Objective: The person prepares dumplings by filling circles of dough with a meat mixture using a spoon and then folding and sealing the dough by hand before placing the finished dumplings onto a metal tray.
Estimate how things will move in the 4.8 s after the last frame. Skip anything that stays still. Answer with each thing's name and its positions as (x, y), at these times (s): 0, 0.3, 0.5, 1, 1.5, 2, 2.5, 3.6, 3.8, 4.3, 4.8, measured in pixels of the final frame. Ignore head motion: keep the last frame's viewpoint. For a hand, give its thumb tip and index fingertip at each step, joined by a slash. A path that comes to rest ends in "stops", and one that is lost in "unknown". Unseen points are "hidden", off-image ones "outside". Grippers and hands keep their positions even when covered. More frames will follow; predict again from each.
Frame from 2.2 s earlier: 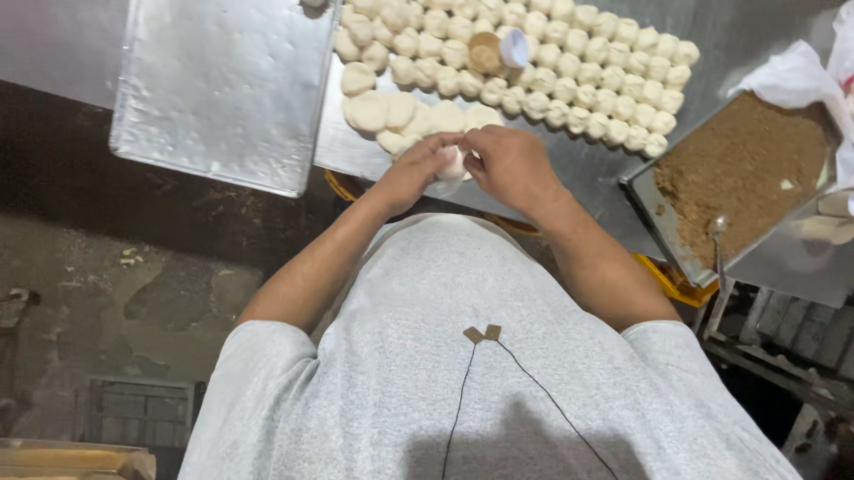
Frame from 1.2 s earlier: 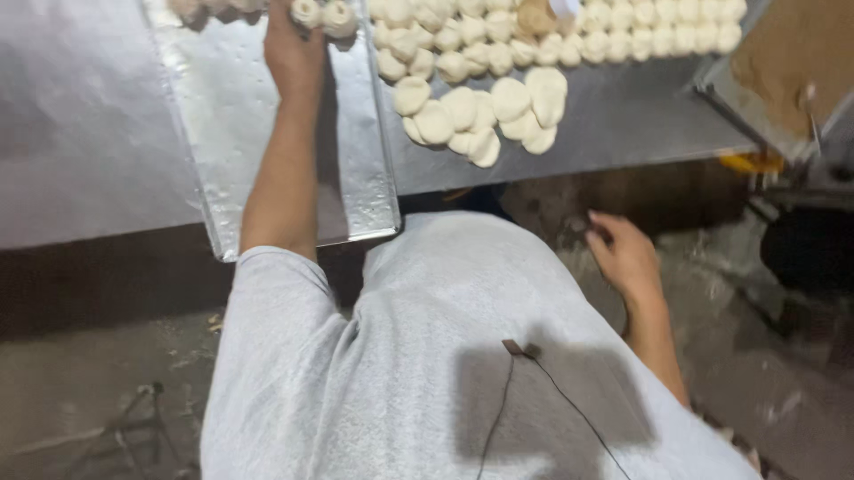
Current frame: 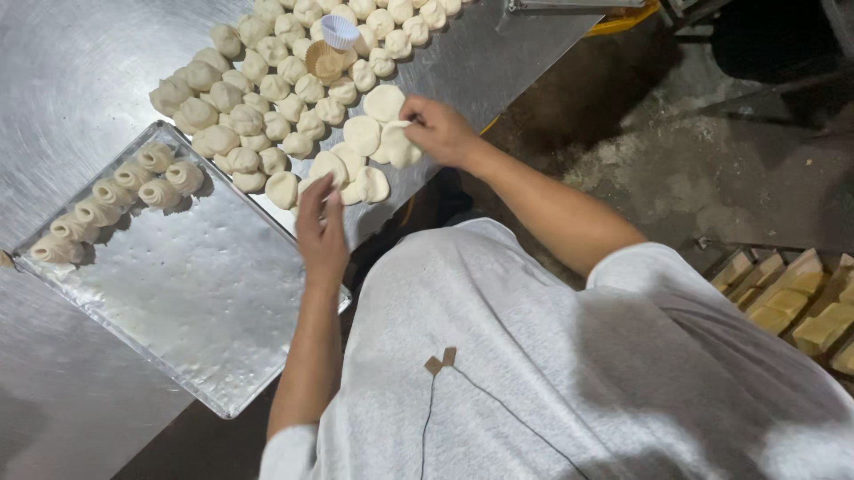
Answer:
round dough wrapper: (399, 141) (514, 95) (525, 88) (538, 75) (492, 118) (432, 138) (441, 130) (427, 127) (425, 130) (423, 134) (439, 129)
metal spoon: outside outside outside outside outside outside outside outside outside outside (586, 22)
left hand: (338, 195)/(332, 175) (497, 114)/(504, 99) (511, 105)/(505, 82) (541, 84)/(538, 60) (489, 124)/(493, 95) (433, 135)/(431, 122) (439, 124)/(437, 111) (424, 124)/(423, 108) (420, 127)/(418, 111) (421, 132)/(415, 114) (436, 125)/(434, 110)
right hand: (406, 132)/(404, 122) (519, 113)/(518, 77) (539, 94)/(533, 64) (559, 67)/(552, 52) (637, 2)/outside outside (628, 4)/outside outside/(627, 3) outside (626, 19)/(617, 6) (602, 33)/(592, 21)

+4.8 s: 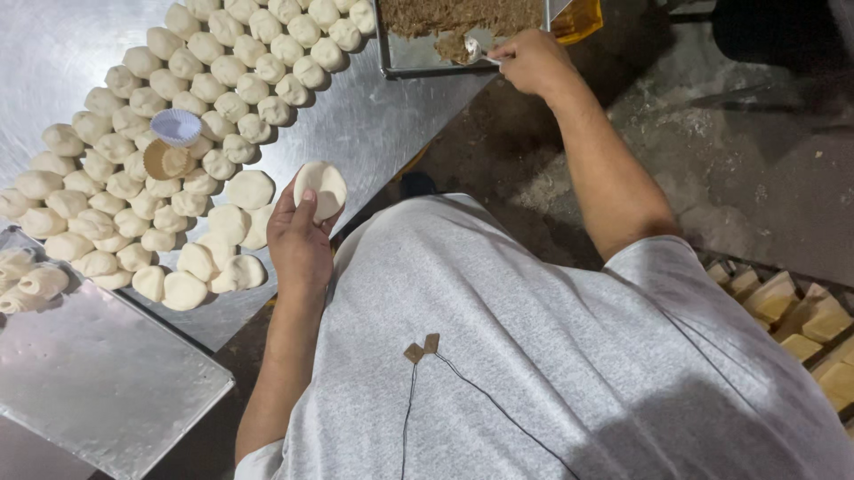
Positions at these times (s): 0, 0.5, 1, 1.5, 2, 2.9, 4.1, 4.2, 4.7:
round dough wrapper: (320, 189) (323, 197) (326, 196) (358, 122) (457, 65) (437, 102) (293, 243) (297, 241) (326, 210)
metal spoon: (487, 56) (486, 40) (462, 41) (485, 38) (497, 42) (548, 6) (527, 11) stops
left hand: (307, 192)/(311, 171) (311, 200)/(312, 180) (314, 197)/(315, 177) (350, 117)/(354, 102) (414, 49)/(453, 39) (441, 112)/(431, 73) (291, 256)/(271, 231) (292, 254)/(271, 230) (316, 220)/(259, 182)
right hand: (508, 65)/(498, 52) (507, 55)/(500, 46) (485, 53)/(467, 45) (495, 45)/(484, 29) (532, 56)/(518, 43) (544, 42)/(538, 21) (322, 235)/(292, 211) (323, 234)/(288, 212) (340, 209)/(314, 192)

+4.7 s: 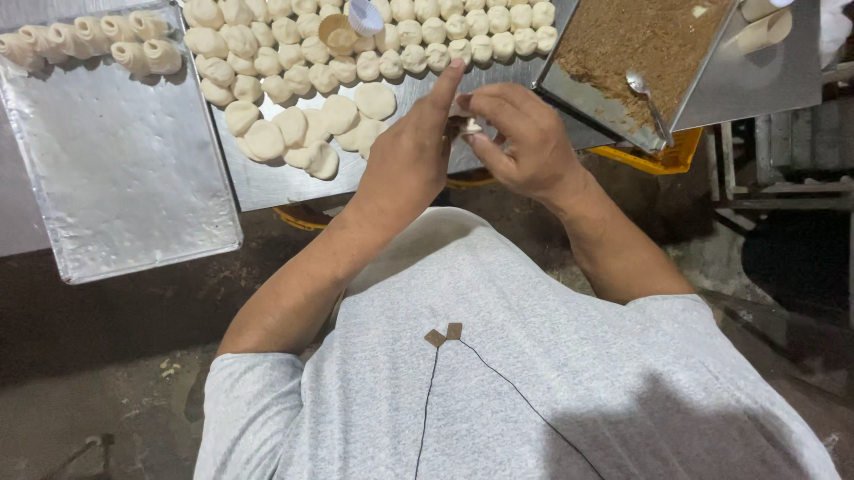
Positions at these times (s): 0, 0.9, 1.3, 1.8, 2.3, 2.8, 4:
round dough wrapper: (468, 127) (477, 110) (461, 122) (422, 138) (402, 148) (392, 150) (451, 124)
left hand: (445, 135)/(447, 65) (468, 116)/(448, 46) (447, 120)/(428, 60) (410, 141)/(398, 89) (392, 153)/(380, 109) (387, 149)/(382, 105) (450, 109)/(431, 104)
right hand: (475, 135)/(472, 105) (495, 120)/(499, 94) (476, 124)/(474, 108) (440, 142)/(436, 124) (419, 154)/(420, 134) (409, 153)/(404, 131) (463, 128)/(458, 113)

